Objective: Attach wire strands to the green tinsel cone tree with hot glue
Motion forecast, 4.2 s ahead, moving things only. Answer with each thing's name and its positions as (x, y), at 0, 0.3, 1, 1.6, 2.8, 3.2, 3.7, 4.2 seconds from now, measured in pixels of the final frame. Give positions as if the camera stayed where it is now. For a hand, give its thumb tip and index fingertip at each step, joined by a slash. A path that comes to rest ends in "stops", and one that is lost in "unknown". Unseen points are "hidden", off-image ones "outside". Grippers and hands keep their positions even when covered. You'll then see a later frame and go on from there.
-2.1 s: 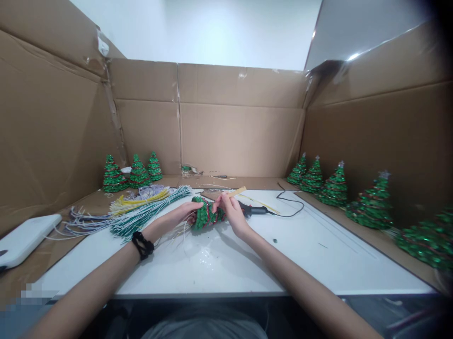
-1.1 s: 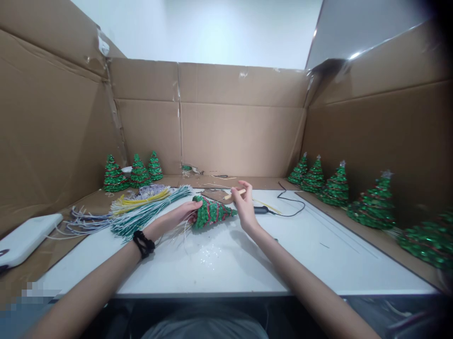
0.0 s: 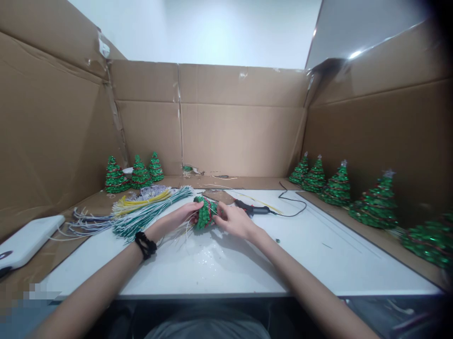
thin whitish wire strand: (212, 211) (219, 213) (216, 211) (214, 211) (226, 195) (221, 200) (217, 204) (216, 212)
left hand: (207, 204)/(204, 215) (207, 203)/(205, 215) (206, 202)/(206, 215) (206, 202)/(207, 215) (208, 202)/(206, 214) (204, 198)/(199, 211) (207, 207)/(210, 206) (216, 214)/(215, 216)
right hand: (216, 218)/(222, 219) (226, 220)/(229, 219) (223, 212)/(224, 223) (221, 215)/(222, 224) (230, 203)/(231, 211) (227, 203)/(225, 215) (221, 213)/(217, 217) (218, 215)/(221, 219)

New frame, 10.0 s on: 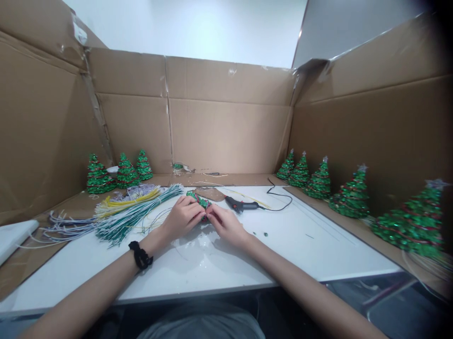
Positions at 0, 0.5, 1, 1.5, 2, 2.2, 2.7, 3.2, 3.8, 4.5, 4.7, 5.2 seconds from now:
left hand: (203, 212)/(202, 218) (201, 210)/(203, 215) (202, 213)/(204, 216) (201, 212)/(203, 218) (202, 213)/(202, 219) (202, 213)/(203, 219) (202, 213)/(204, 219) (203, 214)/(203, 220) (202, 212)/(201, 219) (202, 212)/(201, 219) (202, 212)/(201, 219) (193, 205)/(191, 214)

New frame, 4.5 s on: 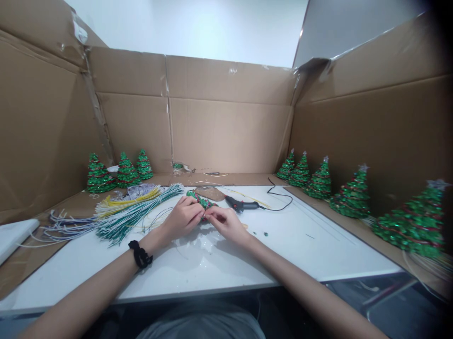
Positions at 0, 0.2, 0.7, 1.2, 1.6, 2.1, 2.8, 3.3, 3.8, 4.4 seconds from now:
pale yellow wire strand: (252, 199) (252, 199) (252, 199) (252, 199) (252, 199) (252, 199) (252, 199) (252, 199) (252, 199) (262, 195)
left hand: (202, 211)/(201, 218) (202, 212)/(201, 218) (193, 204)/(192, 213) (176, 192)/(178, 189) (184, 193)/(188, 195) (207, 215)/(213, 215) (209, 215)/(207, 218) (209, 214)/(207, 219) (207, 214)/(207, 219) (205, 220)/(208, 224)
right hand: (207, 216)/(205, 222) (206, 215)/(205, 222) (209, 212)/(204, 216) (203, 221)/(207, 227) (203, 218)/(210, 225) (208, 213)/(214, 221) (210, 211)/(219, 215) (209, 212)/(217, 217) (211, 212)/(209, 217) (235, 186)/(233, 189)

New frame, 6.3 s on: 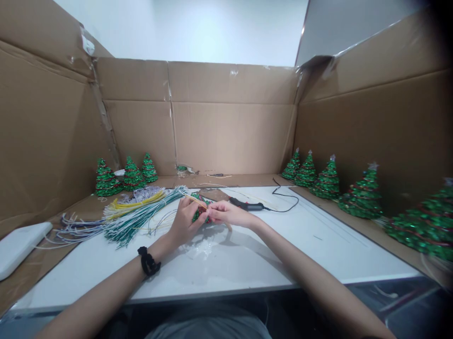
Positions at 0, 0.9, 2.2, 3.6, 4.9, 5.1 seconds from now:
pale yellow wire strand: (200, 202) (207, 213) (210, 210) (212, 224) (206, 234) (208, 228)
left hand: (206, 210)/(207, 212) (198, 200)/(202, 213) (211, 216)/(207, 225) (217, 218)/(215, 229) stops
right hand: (206, 214)/(215, 223) (203, 221)/(213, 232) (214, 198)/(211, 195) (213, 197)/(208, 198) (213, 200)/(206, 195) (217, 195)/(209, 190)

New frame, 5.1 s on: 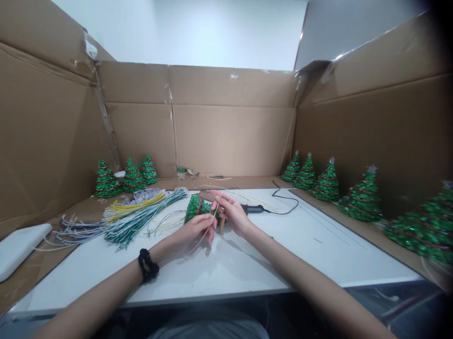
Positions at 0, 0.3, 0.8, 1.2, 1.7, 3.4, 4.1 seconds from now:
small wooden-handled tool: (222, 225) (235, 210) (244, 206) (245, 205) hidden (242, 206) (244, 210)
pale yellow wire strand: (207, 231) (219, 214) (226, 213) (228, 214) (217, 217) hidden hidden
left hand: (217, 218)/(215, 229) (217, 217)/(218, 229) (219, 223)/(221, 230) (220, 228)/(221, 235) (209, 223)/(213, 227) (194, 206)/(198, 204) (192, 200)/(193, 205)
right hand: (216, 197)/(209, 192) (236, 182)/(231, 177) (249, 179)/(244, 172) (249, 180)/(243, 173) (221, 202)/(216, 198) (216, 203)/(218, 210) (217, 203)/(218, 210)

